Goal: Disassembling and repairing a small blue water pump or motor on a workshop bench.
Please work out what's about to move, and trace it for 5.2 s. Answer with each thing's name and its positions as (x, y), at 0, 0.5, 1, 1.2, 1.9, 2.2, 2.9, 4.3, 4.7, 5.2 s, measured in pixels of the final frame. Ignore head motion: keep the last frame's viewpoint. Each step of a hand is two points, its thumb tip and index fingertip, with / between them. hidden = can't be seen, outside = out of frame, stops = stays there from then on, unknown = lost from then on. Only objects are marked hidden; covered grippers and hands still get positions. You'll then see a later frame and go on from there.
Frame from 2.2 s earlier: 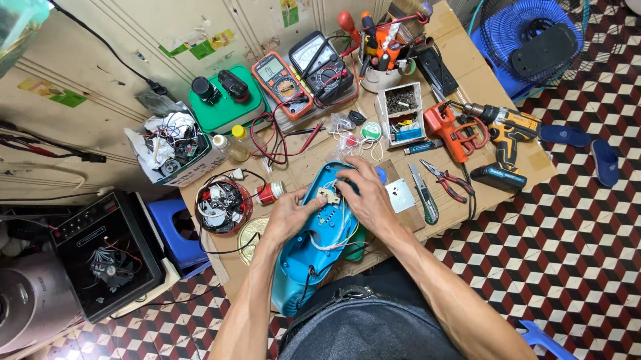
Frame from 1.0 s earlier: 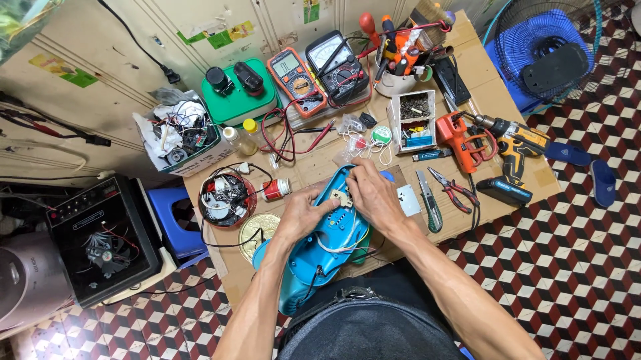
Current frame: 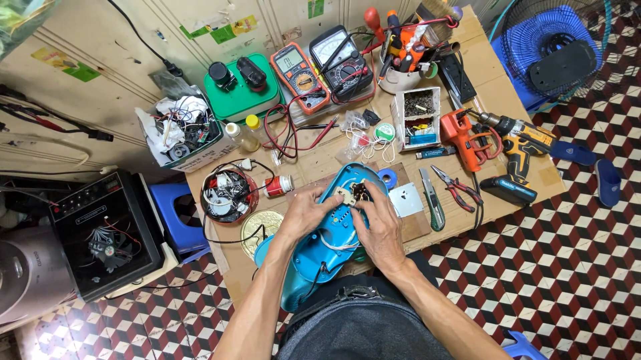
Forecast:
turquoise motor with open base housing and wires: (317, 243) (318, 243) (317, 243) (317, 242) (318, 241) (315, 247) (311, 256) (316, 243) (313, 245) (311, 237)
left hand: (342, 199)/(339, 200) (342, 199)/(338, 198) (343, 198)/(337, 198) (342, 198)/(337, 199) (341, 198)/(337, 196) (336, 206)/(332, 202) (327, 219)/(326, 214) (323, 207)/(326, 202) (322, 204)/(328, 203) (318, 200)/(322, 195)
right hand: (353, 212)/(359, 202) (352, 213)/(359, 203) (343, 219)/(362, 184) (344, 211)/(361, 177) (345, 205)/(352, 181) (342, 212)/(350, 188) (334, 221)/(341, 197) (354, 209)/(364, 184) (345, 192)/(343, 180) (349, 183)/(343, 177)

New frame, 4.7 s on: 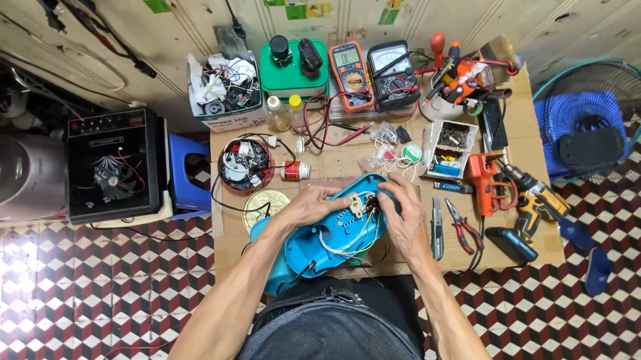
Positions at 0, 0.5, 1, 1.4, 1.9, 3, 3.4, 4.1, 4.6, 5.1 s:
turquoise motor with open base housing and wires: (322, 238) (326, 236) (343, 239) (354, 235) (359, 218) (254, 218) stops
left hand: (350, 202)/(354, 203) (346, 197)/(349, 193) (347, 198)/(345, 199) (361, 190)/(356, 185) (357, 169)/(348, 166) (327, 224)/(332, 223) (308, 235)/(296, 219) (6, 53)/(2, 29) outside outside
right hand: (381, 197)/(381, 186) (382, 189)/(377, 183) (359, 204)/(380, 162) (392, 188)/(399, 159) (417, 193)/(414, 181) (380, 200)/(376, 207) (327, 228)/(319, 185) (23, 100)/(16, 31) outside outside

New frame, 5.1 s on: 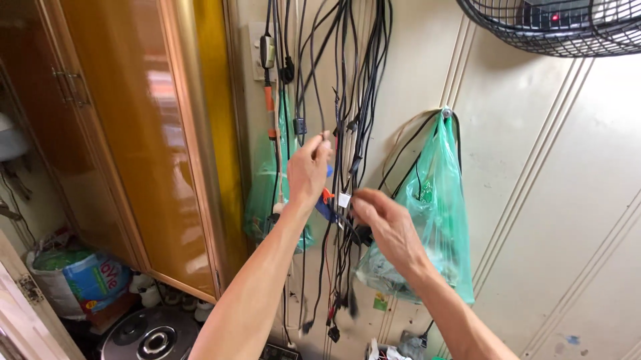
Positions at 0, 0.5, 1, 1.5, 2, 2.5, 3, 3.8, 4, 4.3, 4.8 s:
blue hot glue gun with black cord: (327, 200) (345, 263) (337, 337) outside outside hidden hidden hidden hidden outside outside
left hand: (325, 143)/(325, 133) (358, 216)/(356, 213) (346, 297)/(342, 289) outside outside outside outside outside outside outside outside
right hand: (361, 204)/(356, 194) (370, 166)/(356, 164) (383, 252)/(373, 251) (388, 298)/(382, 299) outside outside outside outside outside outside outside

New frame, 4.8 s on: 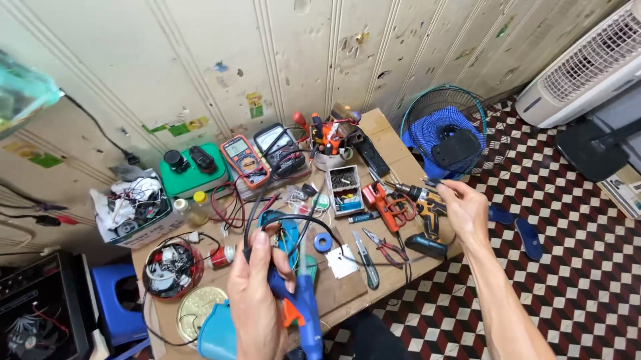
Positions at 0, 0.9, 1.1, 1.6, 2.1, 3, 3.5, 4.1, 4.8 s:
blue hot glue gun with black cord: (301, 305) (334, 221) (337, 222) (343, 217) (341, 226) (378, 170) (390, 153) (383, 161) (426, 150)
left hand: (262, 235)/(277, 233) (292, 202)/(299, 195) (292, 209)/(298, 203) (303, 207)/(310, 203) (299, 209)/(306, 204) (321, 172)/(334, 166) (358, 190)/(385, 190) (361, 206)/(387, 208) (425, 202)/(418, 190)
right hand: (441, 186)/(441, 182) (377, 150)/(378, 152) (382, 151)/(383, 152) (366, 149)/(367, 147) (359, 152)/(362, 151) (387, 211)/(377, 202) (399, 170)/(399, 161) (383, 184)/(404, 157) (429, 193)/(457, 161)

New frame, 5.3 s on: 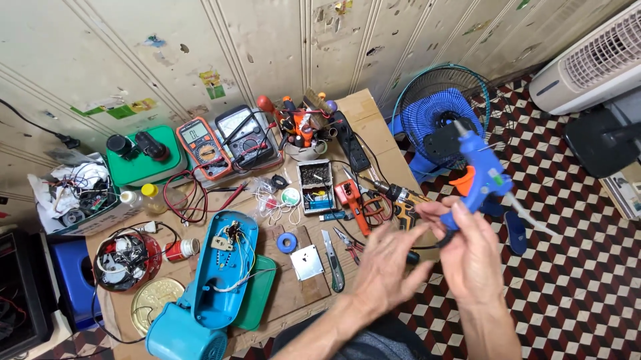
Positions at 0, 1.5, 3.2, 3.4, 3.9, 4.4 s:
blue hot glue gun with black cord: (484, 174) (394, 151) (367, 125) (360, 122) stops
left hand: (425, 261)/(417, 222) (339, 285)/(334, 266) unknown
right hand: (461, 205)/(446, 200) (392, 165)/(394, 165) (369, 144)/(375, 141) (387, 154)/(389, 148) (319, 245)/(320, 233) (293, 290)/(290, 291)

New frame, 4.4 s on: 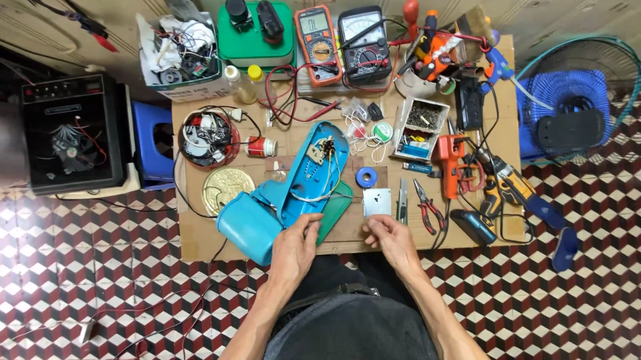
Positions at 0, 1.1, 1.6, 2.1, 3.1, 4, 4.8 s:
left hand: (317, 226)/(319, 217) (343, 226)/(340, 220) (345, 193)/(349, 194) (345, 200)/(345, 198) (347, 202)/(346, 199) (346, 213)/(340, 208) (350, 194)/(346, 190)
right hand: (374, 222)/(366, 222) (366, 201)/(365, 202) (373, 203)/(370, 202) (370, 206)/(367, 209) (360, 188)/(357, 182) (365, 189)/(358, 177) (359, 188)/(355, 187)

